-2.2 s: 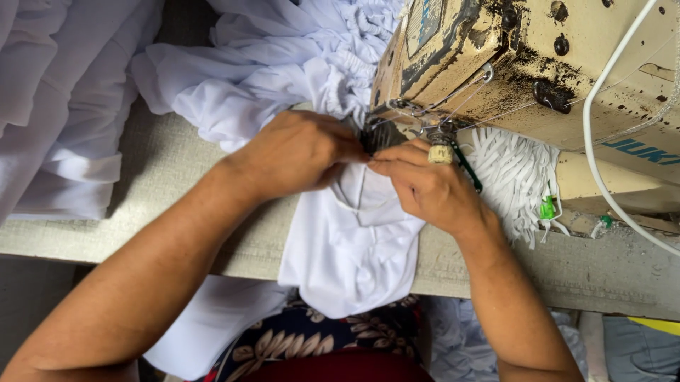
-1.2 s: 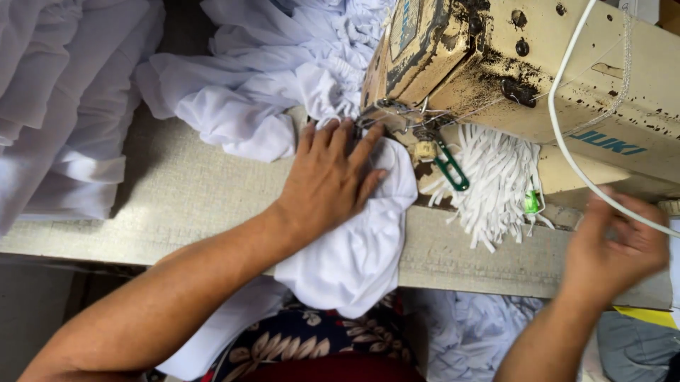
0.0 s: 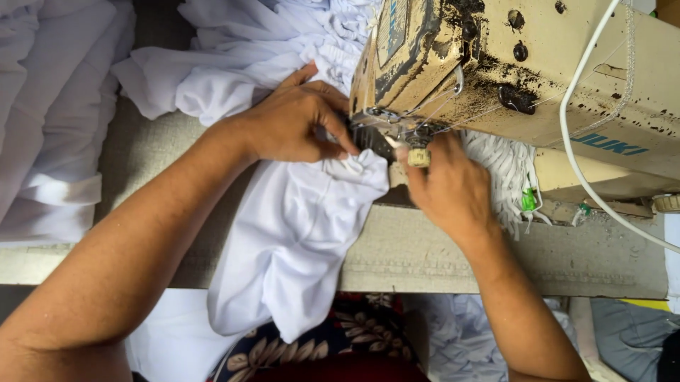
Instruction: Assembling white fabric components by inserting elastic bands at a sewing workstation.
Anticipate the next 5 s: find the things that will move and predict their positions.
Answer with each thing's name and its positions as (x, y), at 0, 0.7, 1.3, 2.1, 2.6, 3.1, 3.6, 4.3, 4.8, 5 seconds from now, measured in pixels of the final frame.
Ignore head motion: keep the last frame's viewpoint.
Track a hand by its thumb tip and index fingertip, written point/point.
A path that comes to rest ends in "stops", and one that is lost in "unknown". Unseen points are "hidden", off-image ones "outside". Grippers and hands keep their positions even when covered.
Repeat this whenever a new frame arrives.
white fabric piece: (295, 233) (295, 241) (281, 207) (250, 214) (199, 198) (271, 187) (209, 192) (227, 199) (197, 181) (293, 171)
green thread snips: (397, 143) (398, 137) (445, 159) stops
left hand: (342, 162)/(359, 154) (338, 169)/(360, 155) (250, 204)/(298, 178) (344, 308)/(339, 285) (334, 201)/(353, 180) (294, 184)/(298, 146) (351, 181)/(330, 168) (335, 217)/(330, 212) (326, 169)/(336, 160) (302, 189)/(306, 162)
right hand: (401, 152)/(427, 144) (399, 144)/(420, 155) (308, 287)/(320, 276) (357, 281)/(355, 278) (350, 253)/(342, 250) (353, 175)/(337, 159) (329, 283)/(333, 273) (340, 281)/(338, 268) (353, 197)/(344, 198) (344, 184)/(333, 169)

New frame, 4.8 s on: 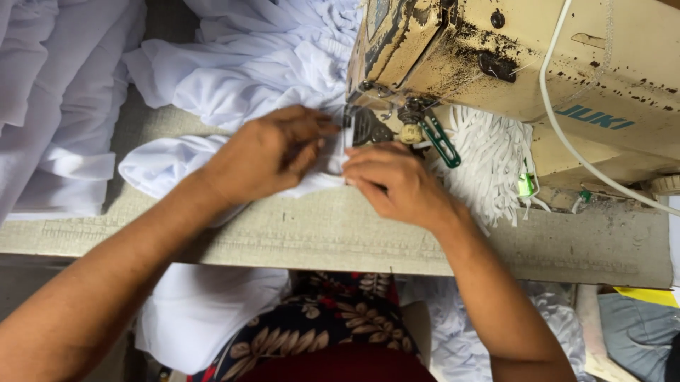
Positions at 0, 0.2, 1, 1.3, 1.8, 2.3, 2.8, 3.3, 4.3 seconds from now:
white fabric piece: (202, 159) (293, 152) (276, 187) (244, 164) (229, 144) (263, 176) (235, 152) (251, 153) (233, 134)
left hand: (323, 149)/(334, 141) (300, 166)/(305, 142) (334, 288)/(358, 259) (356, 212)/(323, 208) (319, 167)/(338, 153) (336, 299)/(309, 286) (332, 183)/(345, 171) (340, 234)/(312, 223) (276, 222)/(288, 201)
right hand: (351, 180)/(342, 180) (342, 167)/(332, 151) (357, 249)/(357, 208) (339, 263)/(335, 251) (347, 198)/(336, 196) (335, 269)/(328, 264) (349, 228)/(334, 223) (339, 238)/(336, 244) (310, 343)/(292, 323)

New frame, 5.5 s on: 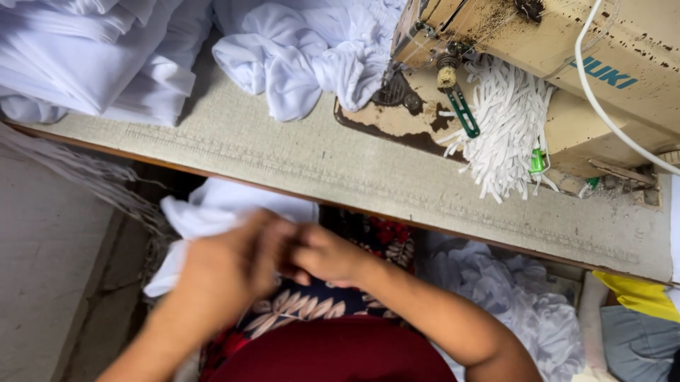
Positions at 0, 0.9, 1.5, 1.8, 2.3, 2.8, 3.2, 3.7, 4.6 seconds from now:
white fabric piece: (202, 221) (302, 236) (307, 191) (371, 202) (379, 159) (381, 142) (404, 120) stops
white elastic band: hidden hidden hidden hidden hidden hidden (422, 135) (340, 135) (358, 172)
left hand: (279, 238)/(285, 230) (353, 302)/(407, 248) (292, 218)/(310, 151) (362, 185)/(344, 192) (371, 77)/(371, 72) (375, 61)/(376, 56) (403, 134)/(412, 91) (247, 117)/(238, 107) (376, 146)/(386, 129)
right hand: (276, 250)/(280, 265) (336, 267)/(321, 257) (349, 278)/(343, 226) (386, 207)/(396, 221) (397, 85)/(408, 97) (491, 80)/(490, 91) (396, 145)/(390, 138) (453, 169)/(452, 157) (371, 163)/(377, 154)

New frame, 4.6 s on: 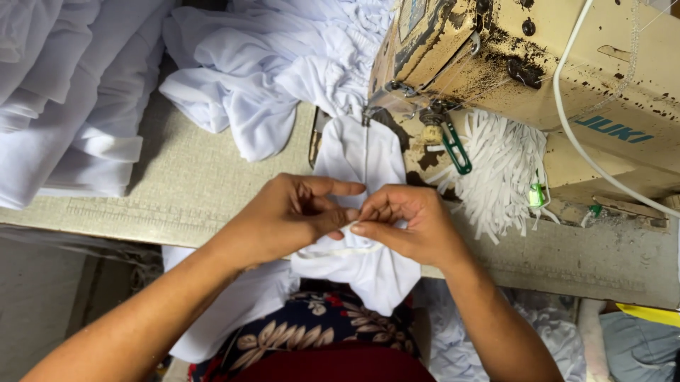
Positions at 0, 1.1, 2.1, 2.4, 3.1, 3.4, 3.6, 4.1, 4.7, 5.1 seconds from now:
white fabric piece: (359, 207) (357, 215) (355, 222) (357, 223) (359, 228) (306, 217) (300, 213) (305, 213) (319, 180) (294, 176)
white elastic band: (338, 246) (367, 199) (365, 175) hidden hidden hidden hidden hidden hidden hidden
green thread snips: (454, 146) (454, 146) (454, 146) (454, 146) (454, 146) (453, 139) (438, 137) (399, 130) (463, 167) (463, 167)
left hand: (355, 222)/(367, 192) (357, 144)/(350, 123) (351, 125)/(353, 127) (383, 151)/(386, 112) (391, 169)/(392, 123) (357, 152)/(365, 143) (359, 150)/(369, 139) (362, 149)/(383, 138) (335, 255)/(325, 180) (287, 177)/(324, 145)
right hand: (353, 230)/(359, 221) (372, 150)/(382, 137) (389, 137)/(371, 129) (503, 168)/(512, 162) (495, 177)/(505, 164) (448, 134)/(450, 128) (459, 132)/(458, 137) (394, 135)/(407, 135) (369, 180)/(377, 156) (314, 259)/(334, 252)

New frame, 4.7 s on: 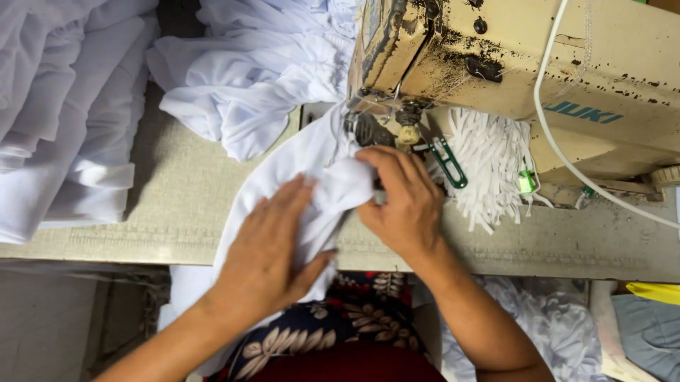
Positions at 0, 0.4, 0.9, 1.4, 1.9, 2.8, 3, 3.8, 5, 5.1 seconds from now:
white fabric piece: (303, 186) (278, 184) (253, 188) (258, 205) (224, 191) (199, 176) (220, 177) (235, 186) (268, 200) (225, 175)
left hand: (326, 256)/(308, 185) (271, 185)/(304, 151) (344, 263)/(349, 260) (329, 275)/(371, 248) (332, 196)/(356, 173) (337, 211)/(328, 207) (347, 167)/(338, 150) (341, 196)/(328, 197) (353, 171)/(342, 143) (350, 190)/(332, 197)
right hand: (353, 181)/(359, 157) (305, 262)/(325, 254) (375, 233)/(367, 249) (361, 249)/(352, 230) (348, 245)/(341, 238) (324, 225)/(334, 214) (329, 247)/(328, 238) (344, 251)/(337, 238) (326, 250)/(340, 257) (349, 244)/(342, 244)

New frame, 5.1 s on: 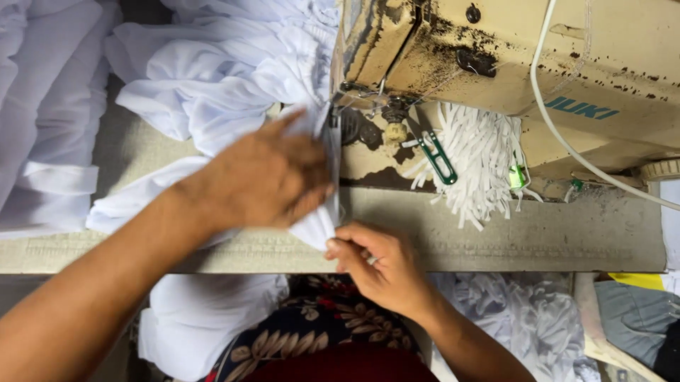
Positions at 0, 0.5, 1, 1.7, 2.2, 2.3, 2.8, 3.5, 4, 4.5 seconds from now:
white fabric piece: (197, 180) (247, 204) (205, 189) (236, 193) (210, 181) (208, 174) (218, 178) (195, 151) (220, 157) (220, 157)
white fabric piece: hidden hidden hidden hidden hidden hidden hidden (210, 332) (210, 332) (185, 329)
left hand: (334, 194)/(316, 200) (314, 272)/(342, 259) (318, 196)/(344, 166) (335, 304)/(299, 306) (325, 198)/(343, 175) (321, 185)/(337, 164) (333, 241)/(305, 232) (314, 143)/(315, 132) (257, 293)/(265, 280) (268, 297)/(259, 282)
right hand: (335, 250)/(328, 249) (347, 251)/(335, 231) (327, 237)/(321, 228) (323, 271)/(324, 258) (334, 243)/(327, 235) (334, 225)/(327, 218) (324, 245)/(324, 251) (326, 175)/(309, 169) (306, 368)/(293, 356) (266, 322)/(267, 269)

